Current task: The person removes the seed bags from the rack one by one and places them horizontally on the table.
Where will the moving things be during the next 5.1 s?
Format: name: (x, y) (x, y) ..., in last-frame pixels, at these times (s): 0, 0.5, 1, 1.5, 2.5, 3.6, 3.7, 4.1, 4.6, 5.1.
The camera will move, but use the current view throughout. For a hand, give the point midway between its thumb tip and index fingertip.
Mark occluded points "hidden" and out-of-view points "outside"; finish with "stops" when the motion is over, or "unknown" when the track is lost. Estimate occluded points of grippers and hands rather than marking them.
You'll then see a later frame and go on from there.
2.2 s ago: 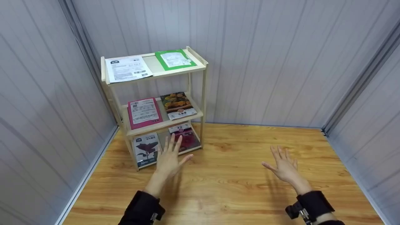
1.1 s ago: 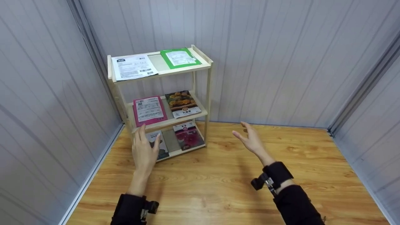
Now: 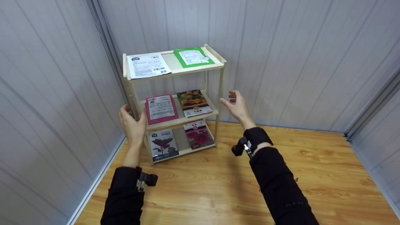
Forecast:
right hand: (223, 94) (218, 84) stops

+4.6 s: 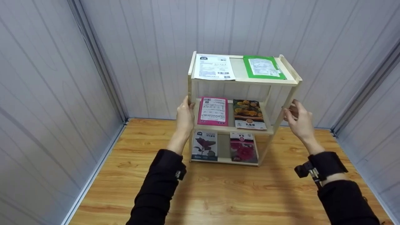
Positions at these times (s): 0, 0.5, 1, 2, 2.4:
left hand: (192, 100) (192, 101) (192, 102) (190, 81) (198, 71)
right hand: (284, 104) (284, 103) (286, 104) (276, 103) (263, 77)

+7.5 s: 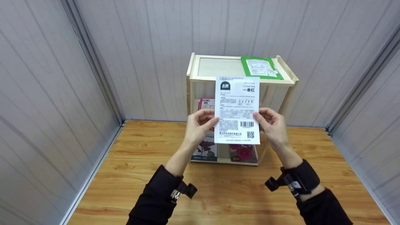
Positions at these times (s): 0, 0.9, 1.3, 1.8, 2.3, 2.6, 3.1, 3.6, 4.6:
red flower seed bag with white back: (237, 111) (236, 142) (231, 154) (228, 164) (227, 171) (226, 173) (225, 170) (228, 169) (226, 165)
left hand: (215, 116) (216, 146) (212, 156) (210, 167) (208, 173) (208, 174) (209, 172) (215, 174) (223, 181)
right hand: (252, 113) (250, 143) (246, 156) (243, 166) (240, 173) (238, 174) (239, 169) (232, 164) (234, 169)

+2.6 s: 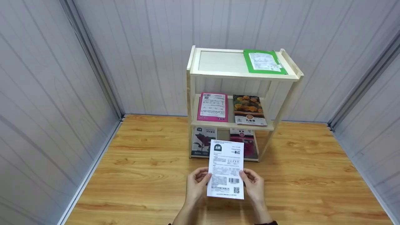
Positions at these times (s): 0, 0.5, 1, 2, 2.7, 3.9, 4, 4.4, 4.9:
red flower seed bag with white back: (226, 169) (226, 167) (229, 166) (227, 161) (228, 168) (219, 177) (217, 178) (207, 179) (183, 181)
left hand: (208, 170) (210, 169) (215, 170) (224, 178) (208, 153) (201, 178) (199, 179) (190, 180) (167, 183)
right hand: (239, 170) (240, 165) (233, 161) (235, 165) (237, 169) (235, 168) (233, 168) (221, 170) (229, 166)

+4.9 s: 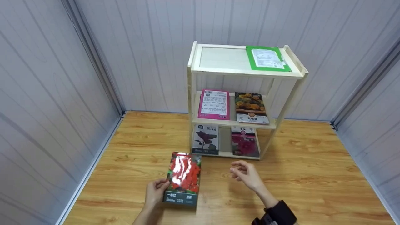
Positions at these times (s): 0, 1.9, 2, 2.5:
red flower seed bag with white back: (184, 179) (139, 191) stops
left hand: (167, 180) (121, 189) (123, 181) unknown
right hand: (230, 165) (293, 56) (294, 55) unknown

